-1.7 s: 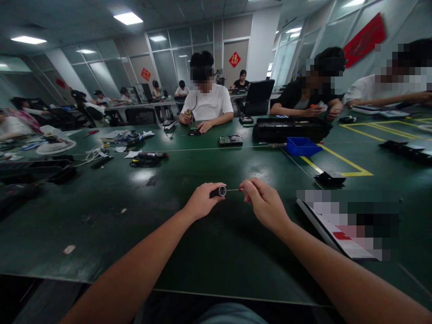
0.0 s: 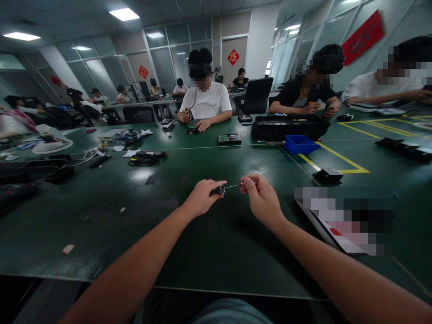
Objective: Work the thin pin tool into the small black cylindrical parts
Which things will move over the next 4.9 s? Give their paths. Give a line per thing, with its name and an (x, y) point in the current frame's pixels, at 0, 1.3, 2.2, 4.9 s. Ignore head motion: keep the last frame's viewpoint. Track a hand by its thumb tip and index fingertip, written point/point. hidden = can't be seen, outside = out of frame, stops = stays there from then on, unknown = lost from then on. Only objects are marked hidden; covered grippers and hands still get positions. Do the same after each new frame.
small black cylindrical part: (219, 190) (213, 182) (219, 196) hidden
left hand: (222, 196)/(227, 182) (217, 187)/(218, 177) (226, 197)/(226, 197) (52, 184)/(52, 179)

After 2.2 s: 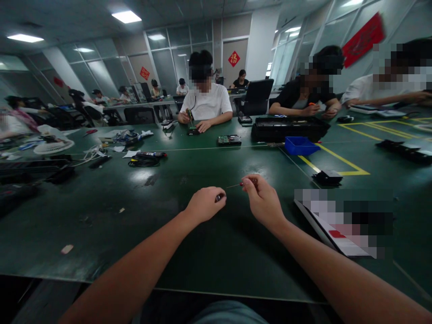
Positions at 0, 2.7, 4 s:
thin pin tool with red handle: (238, 185) (236, 187) (232, 197)
small black cylindrical part: hidden (52, 190) (211, 190)
left hand: (225, 198)/(226, 198) (53, 184)/(53, 179) (213, 196)/(217, 185)
right hand: (245, 179)/(241, 182) (241, 182)/(237, 184) (239, 185)/(234, 186)

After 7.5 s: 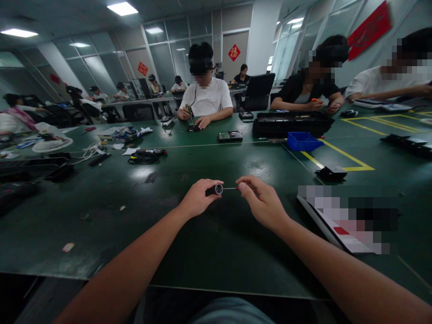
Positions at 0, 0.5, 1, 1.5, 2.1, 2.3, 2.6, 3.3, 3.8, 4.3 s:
right hand: (241, 184)/(236, 186) (244, 182)/(238, 180) (254, 171)/(247, 179) (250, 174)/(244, 179) (244, 177)/(240, 182) stops

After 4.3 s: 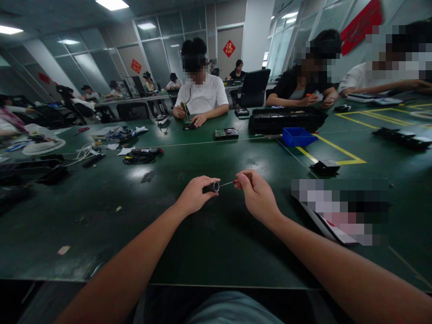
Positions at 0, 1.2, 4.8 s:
small black cylindrical part: (212, 187) (206, 178) hidden
left hand: (216, 193)/(221, 181) (211, 182)/(210, 170) (44, 176)/(50, 171)

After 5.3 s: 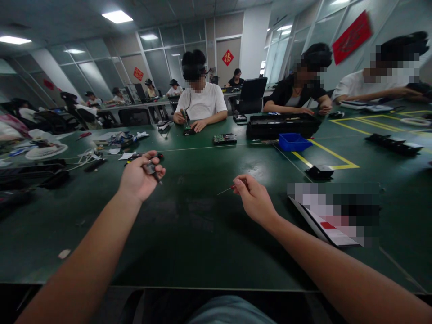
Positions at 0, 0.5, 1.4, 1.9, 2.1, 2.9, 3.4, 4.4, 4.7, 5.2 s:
small black cylindrical part: (151, 170) (213, 187) stops
left hand: (152, 162)/(154, 153) (215, 193)/(221, 179) (220, 195)/(222, 182) stops
right hand: (235, 181)/(232, 185) (234, 182)/(232, 185) (243, 177)/(239, 178) (243, 176)/(239, 178) (240, 176)/(240, 183) (239, 182)/(233, 179) (243, 174)/(238, 177) (239, 175)/(239, 182) (234, 180)/(237, 185) (237, 179)/(233, 182)

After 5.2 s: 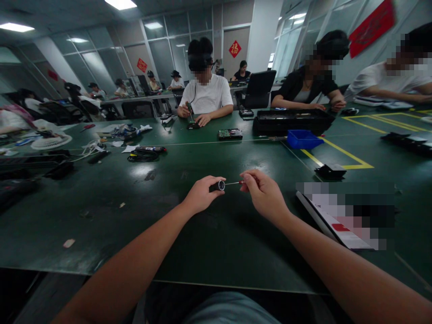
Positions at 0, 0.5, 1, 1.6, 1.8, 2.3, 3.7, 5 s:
small black cylindrical part: (218, 185) (217, 185) (216, 183) (216, 185) (215, 183) (220, 189) (77, 177) hidden
left hand: (223, 192)/(227, 181) (223, 191)/(226, 180) (222, 190)/(224, 178) (221, 190)/(226, 180) (221, 189)/(222, 180) (226, 192)/(226, 185) (77, 174)/(79, 170) unknown
right hand: (245, 175)/(239, 178) (245, 177)/(238, 177) (246, 172)/(242, 176) (255, 168)/(249, 174) (252, 170)/(247, 173) (253, 169)/(248, 173) (247, 174)/(242, 178) (244, 175)/(240, 181)

